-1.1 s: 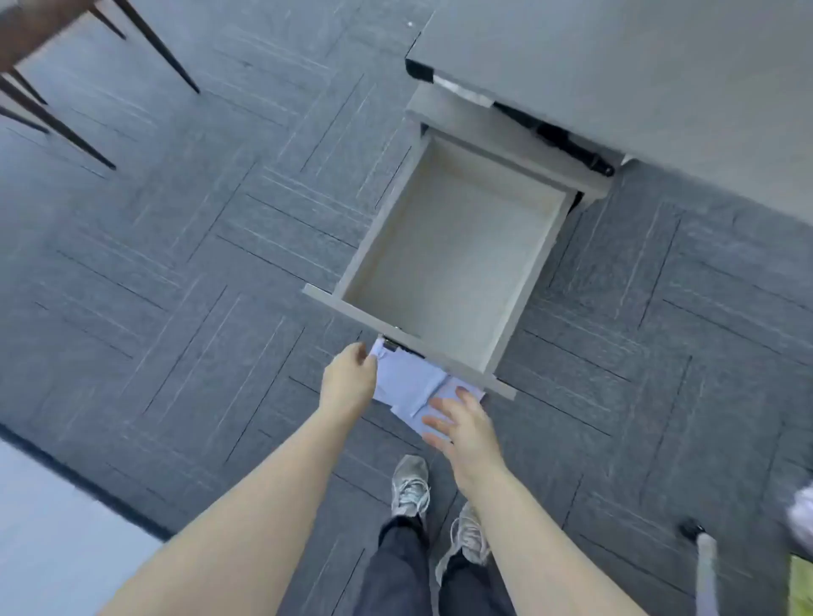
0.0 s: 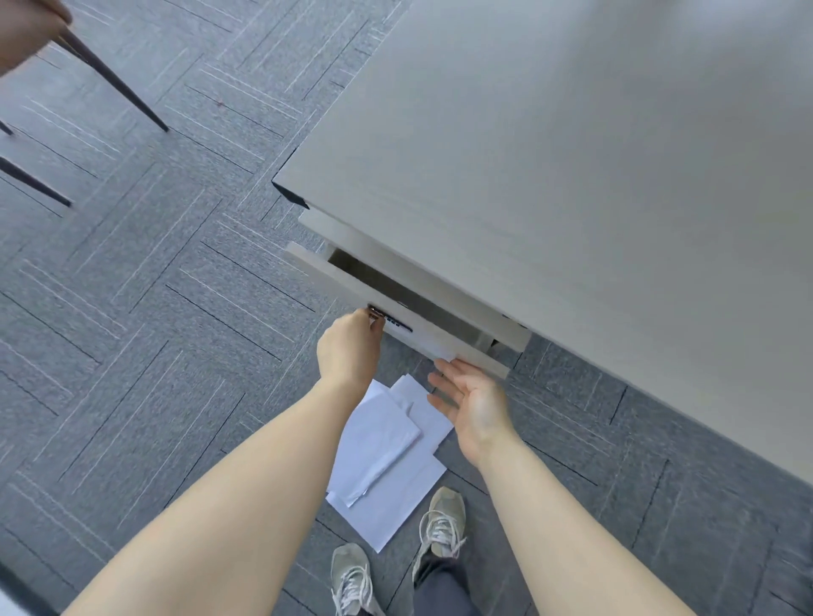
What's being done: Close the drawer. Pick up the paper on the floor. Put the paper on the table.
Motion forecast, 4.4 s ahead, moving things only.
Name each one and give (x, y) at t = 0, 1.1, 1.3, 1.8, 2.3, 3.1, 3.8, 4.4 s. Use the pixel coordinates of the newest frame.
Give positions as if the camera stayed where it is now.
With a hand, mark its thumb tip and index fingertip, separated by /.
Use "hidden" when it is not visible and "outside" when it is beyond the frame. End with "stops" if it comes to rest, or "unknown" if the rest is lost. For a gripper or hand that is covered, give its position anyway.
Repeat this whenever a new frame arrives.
light grey drawer with lock: (400, 320) (415, 300) stops
stack of white paper sheets: (387, 455) (387, 455) (387, 455) (387, 455) (388, 432) (390, 399) outside (512, 125)
left hand: (376, 316)/(367, 327) (393, 295)/(393, 312) (372, 337)/(372, 352) (296, 468)/(297, 464) (329, 435)/(314, 426) (314, 459)/(318, 448) (70, 51)/outside (460, 14)/outside
right hand: (453, 376)/(449, 358) (462, 354)/(464, 333) (442, 372)/(450, 356) (381, 513)/(381, 507) (410, 479)/(422, 489) (376, 470)/(375, 479) unknown

